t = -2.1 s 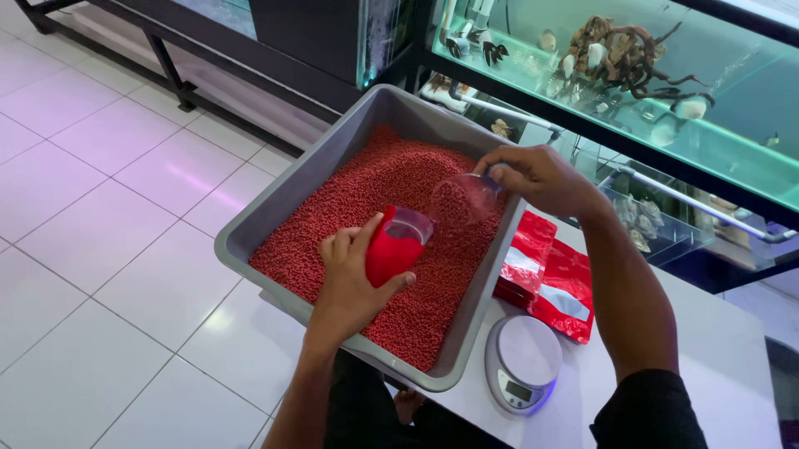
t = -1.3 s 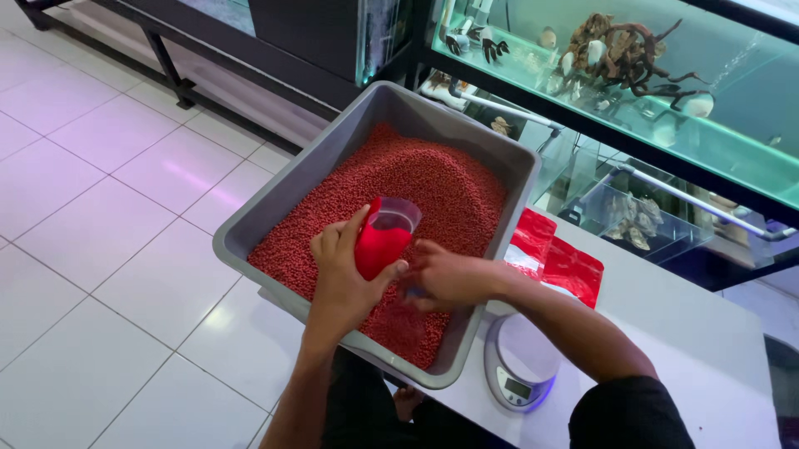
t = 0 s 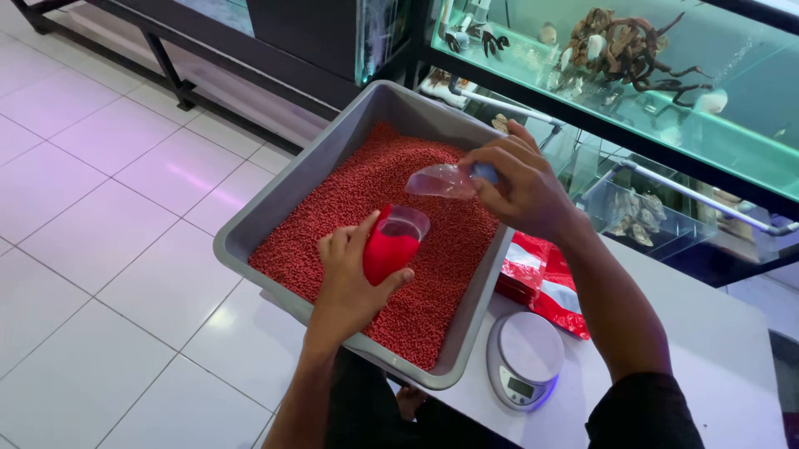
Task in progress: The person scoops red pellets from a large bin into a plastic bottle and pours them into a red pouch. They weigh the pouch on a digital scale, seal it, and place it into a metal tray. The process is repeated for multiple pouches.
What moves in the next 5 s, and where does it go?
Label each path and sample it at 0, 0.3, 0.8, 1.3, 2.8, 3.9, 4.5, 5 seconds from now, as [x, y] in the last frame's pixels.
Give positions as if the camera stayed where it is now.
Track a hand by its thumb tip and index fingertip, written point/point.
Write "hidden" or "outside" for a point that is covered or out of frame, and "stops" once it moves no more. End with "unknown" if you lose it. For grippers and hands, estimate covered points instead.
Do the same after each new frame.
clear plastic bottle scoop with blue cap: [447, 181] [411, 293] [431, 282] [455, 191] [475, 196] [419, 324] [466, 194] [442, 182]
left hand: [417, 276]/[377, 215] [413, 274]/[374, 213] [415, 275]/[375, 215] [416, 280]/[381, 217] [415, 277]/[380, 217] [404, 265]/[363, 210] [409, 276]/[377, 218] [411, 280]/[380, 221]
right hand: [468, 185]/[464, 165] [425, 291]/[428, 275] [446, 247]/[440, 256] [485, 163]/[470, 166] [500, 159]/[492, 176] [415, 311]/[418, 311] [493, 159]/[483, 173] [468, 188]/[461, 172]

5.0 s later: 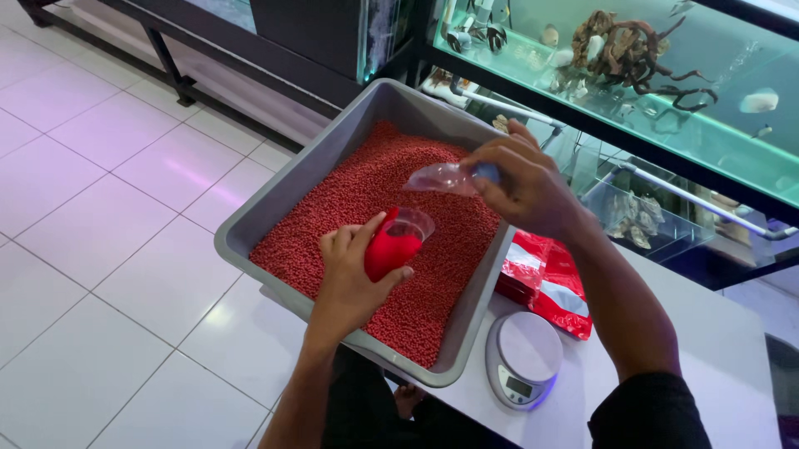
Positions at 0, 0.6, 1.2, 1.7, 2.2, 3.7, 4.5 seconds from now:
clear plastic bottle scoop with blue cap: [446, 178] [421, 326] [465, 217] [437, 209] [413, 309] [449, 233] [461, 225]
right hand: [472, 185]/[464, 168] [411, 326]/[428, 318] [481, 184]/[472, 199] [454, 217]/[448, 196] [415, 306]/[434, 291] [453, 231]/[451, 214] [472, 193]/[469, 206]

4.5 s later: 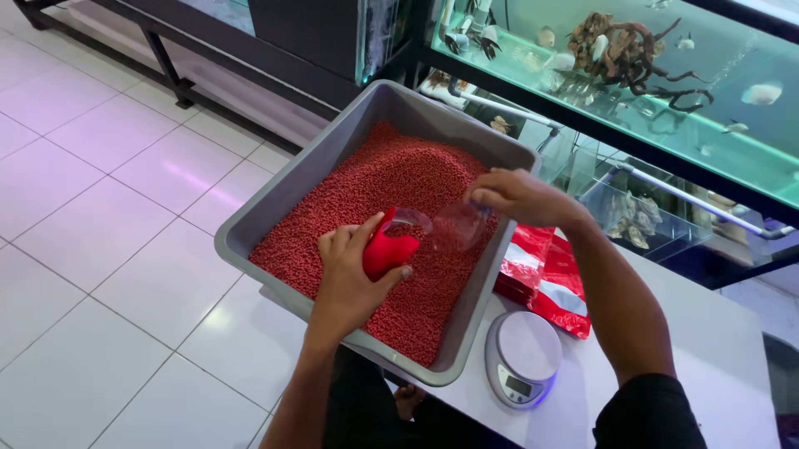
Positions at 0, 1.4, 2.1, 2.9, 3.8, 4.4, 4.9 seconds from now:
red stand-up pouch with clear window: [392, 246] [392, 247] [389, 249] [385, 247] [395, 255] [428, 246] [574, 296]
clear plastic bottle scoop with blue cap: [459, 224] [439, 281] [430, 207] hidden [420, 277] stops
left hand: [411, 273]/[382, 217] [412, 274]/[382, 216] [410, 274]/[381, 217] [416, 270]/[374, 221] [354, 241]/[355, 230] [383, 226]/[386, 217] [533, 276]/[531, 265]
right hand: [470, 192]/[467, 206] [451, 249]/[449, 259] [459, 196]/[450, 181] [388, 297]/[412, 282] [431, 253]/[430, 255] [473, 244]/[468, 249] [607, 315]/[597, 295]

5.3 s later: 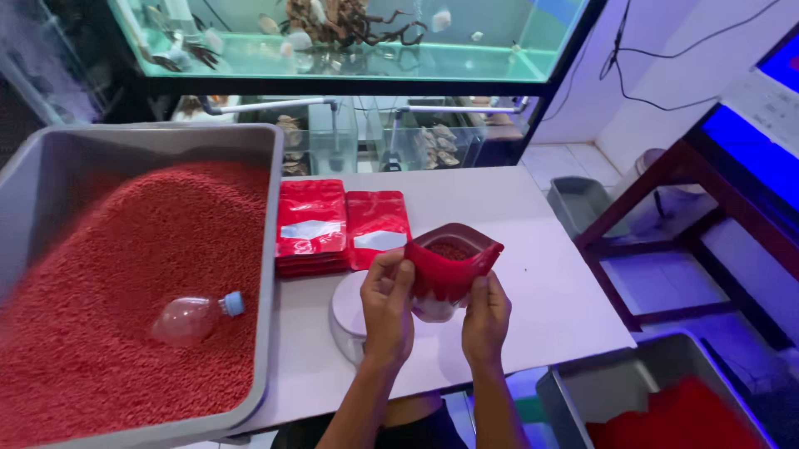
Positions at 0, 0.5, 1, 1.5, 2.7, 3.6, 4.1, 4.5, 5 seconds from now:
red stand-up pouch with clear window: [446, 271] [475, 302] [476, 302] [404, 270] [374, 273] [360, 272] [313, 289] [297, 294] [297, 294]
left hand: [407, 263]/[406, 255] [437, 295]/[453, 278] [450, 307]/[457, 285] [375, 279]/[384, 255] [335, 312]/[331, 256] [372, 301]/[351, 272] [307, 316]/[307, 276] [290, 323]/[305, 287] [285, 324]/[300, 281]
right hand: [480, 273]/[458, 270] [532, 315]/[494, 283] [498, 322]/[470, 310] [431, 283]/[407, 267] [432, 297]/[420, 269] [385, 337]/[403, 285] [374, 329]/[414, 273] [367, 314]/[389, 251] [369, 315]/[390, 253]

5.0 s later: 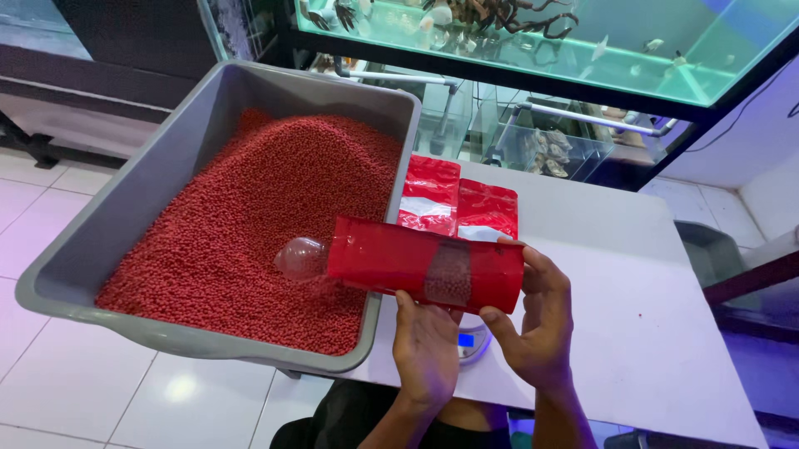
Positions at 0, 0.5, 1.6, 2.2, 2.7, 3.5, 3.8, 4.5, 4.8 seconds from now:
red stand-up pouch with clear window: [424, 266] [431, 259] [490, 262] [491, 263] [489, 267] [432, 278] [421, 273] stops
left hand: [399, 290]/[421, 253] [395, 284]/[415, 245] [443, 264]/[466, 230] [446, 269]/[464, 233] [496, 300]/[466, 237] [417, 309]/[412, 268] [410, 302]/[411, 262] [409, 300]/[406, 262] [414, 296]/[412, 264]
right hand: [485, 308]/[527, 253] [474, 315]/[505, 264] [519, 297]/[509, 266] [500, 301]/[507, 274] [469, 316]/[493, 284] [496, 323]/[548, 271] [488, 311]/[528, 254] [487, 314]/[527, 258] [485, 312]/[525, 263]

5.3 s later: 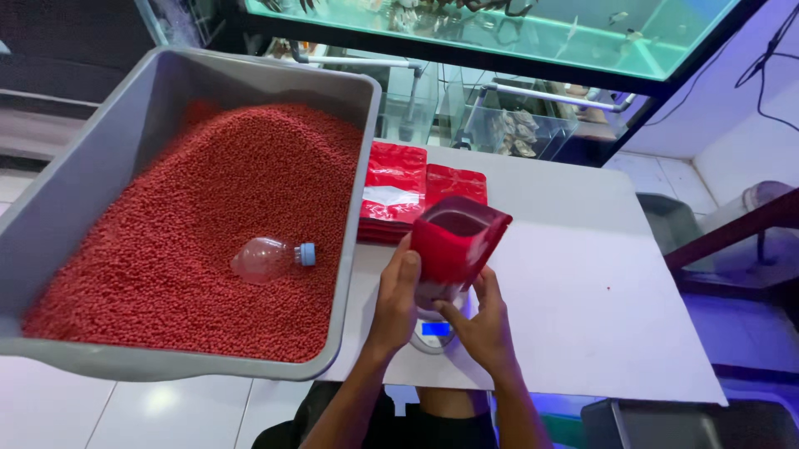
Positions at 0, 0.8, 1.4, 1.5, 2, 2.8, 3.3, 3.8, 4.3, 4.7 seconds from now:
red stand-up pouch with clear window: [452, 252] [456, 253] [455, 253] [455, 252] [457, 253] [411, 272] [402, 260] [394, 261] [401, 256] [444, 246]
left hand: [413, 251]/[435, 227] [399, 264]/[420, 216] [414, 267]/[422, 218] [415, 264]/[423, 218] [419, 258]/[427, 221] [361, 286]/[381, 245] [368, 294]/[370, 255] [365, 292]/[368, 249] [368, 281]/[377, 244] [407, 244]/[423, 224]
right hand: [435, 302]/[461, 265] [482, 293]/[488, 264] [470, 294]/[484, 268] [470, 295]/[481, 268] [460, 293]/[472, 265] [457, 325]/[511, 270] [468, 300]/[511, 244] [466, 293]/[501, 235] [454, 304]/[489, 251] [438, 298]/[466, 256]

